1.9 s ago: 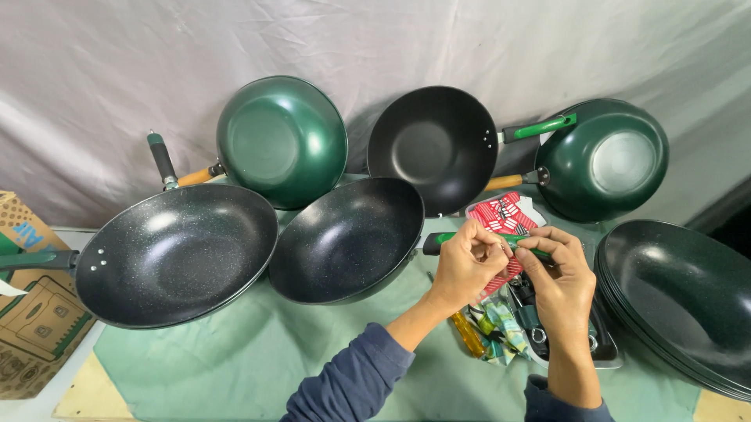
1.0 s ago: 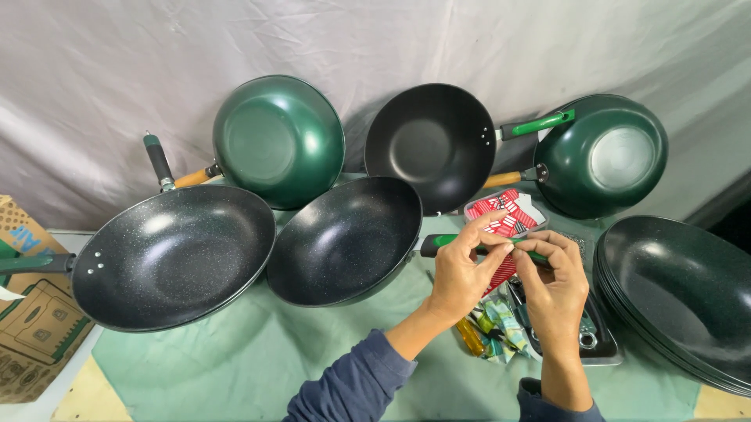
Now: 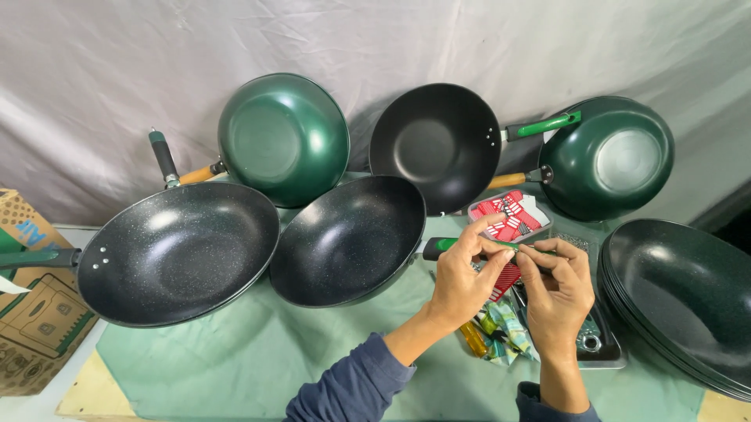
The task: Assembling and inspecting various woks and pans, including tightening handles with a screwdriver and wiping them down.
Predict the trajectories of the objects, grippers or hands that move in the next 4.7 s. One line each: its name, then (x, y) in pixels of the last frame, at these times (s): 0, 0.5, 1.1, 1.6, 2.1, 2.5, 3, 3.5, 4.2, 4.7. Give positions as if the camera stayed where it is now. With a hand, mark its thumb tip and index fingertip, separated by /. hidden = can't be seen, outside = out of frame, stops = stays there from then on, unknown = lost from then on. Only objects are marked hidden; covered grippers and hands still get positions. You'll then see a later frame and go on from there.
black speckled wok with green handle: (350, 243) (350, 243) (349, 244) (353, 243) (354, 242) (357, 242) (357, 244) (359, 246) (359, 247) (367, 245)
left hand: (509, 253)/(501, 217) (510, 253)/(507, 216) (507, 250)/(506, 219) (513, 253)/(509, 223) (518, 253)/(518, 231) (431, 268)/(434, 257) (392, 305)/(390, 294) (365, 311)/(376, 333) (349, 319)/(354, 313) (360, 321)/(366, 318)
right hand: (522, 256)/(527, 248) (520, 255)/(524, 250) (522, 253)/(523, 252) (533, 257)/(528, 251) (537, 258)/(531, 250) (545, 259)/(550, 242) (550, 260)/(566, 241) (552, 265)/(575, 250) (549, 262)/(575, 247) (522, 320)/(526, 307)

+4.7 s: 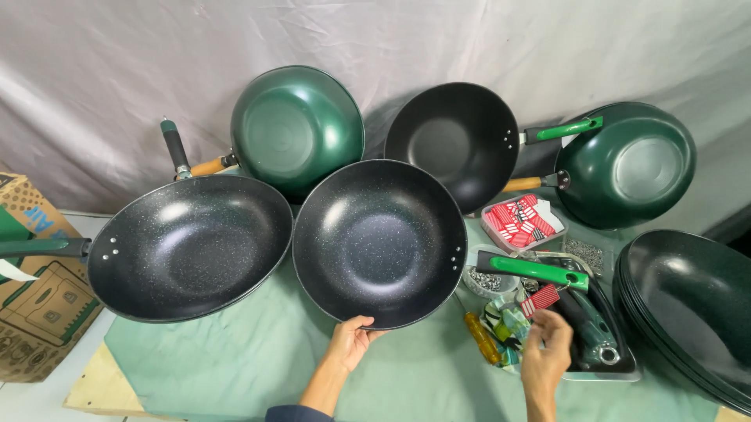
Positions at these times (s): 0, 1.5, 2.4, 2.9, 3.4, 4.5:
green and white checked cloth: (506, 332) (501, 244) (500, 242) (511, 243) (562, 245) (493, 241)
right hand: (537, 327)/(542, 313) (467, 241)/(476, 232) (472, 245)/(473, 245) (487, 243)/(490, 237) (542, 236)/(544, 237) (480, 263)/(464, 247)

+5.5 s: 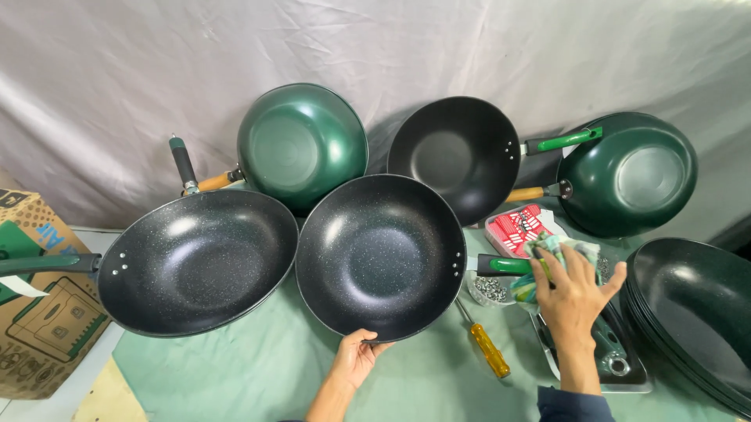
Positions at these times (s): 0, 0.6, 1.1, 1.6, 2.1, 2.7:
green and white checked cloth: (556, 263) (538, 263) (507, 255) (561, 259) (563, 261) (520, 256)
right hand: (534, 257)/(543, 256) (520, 253)/(530, 246) (481, 267)/(478, 258) (539, 253)/(542, 249) (530, 273)/(528, 263) (492, 264)/(491, 258)

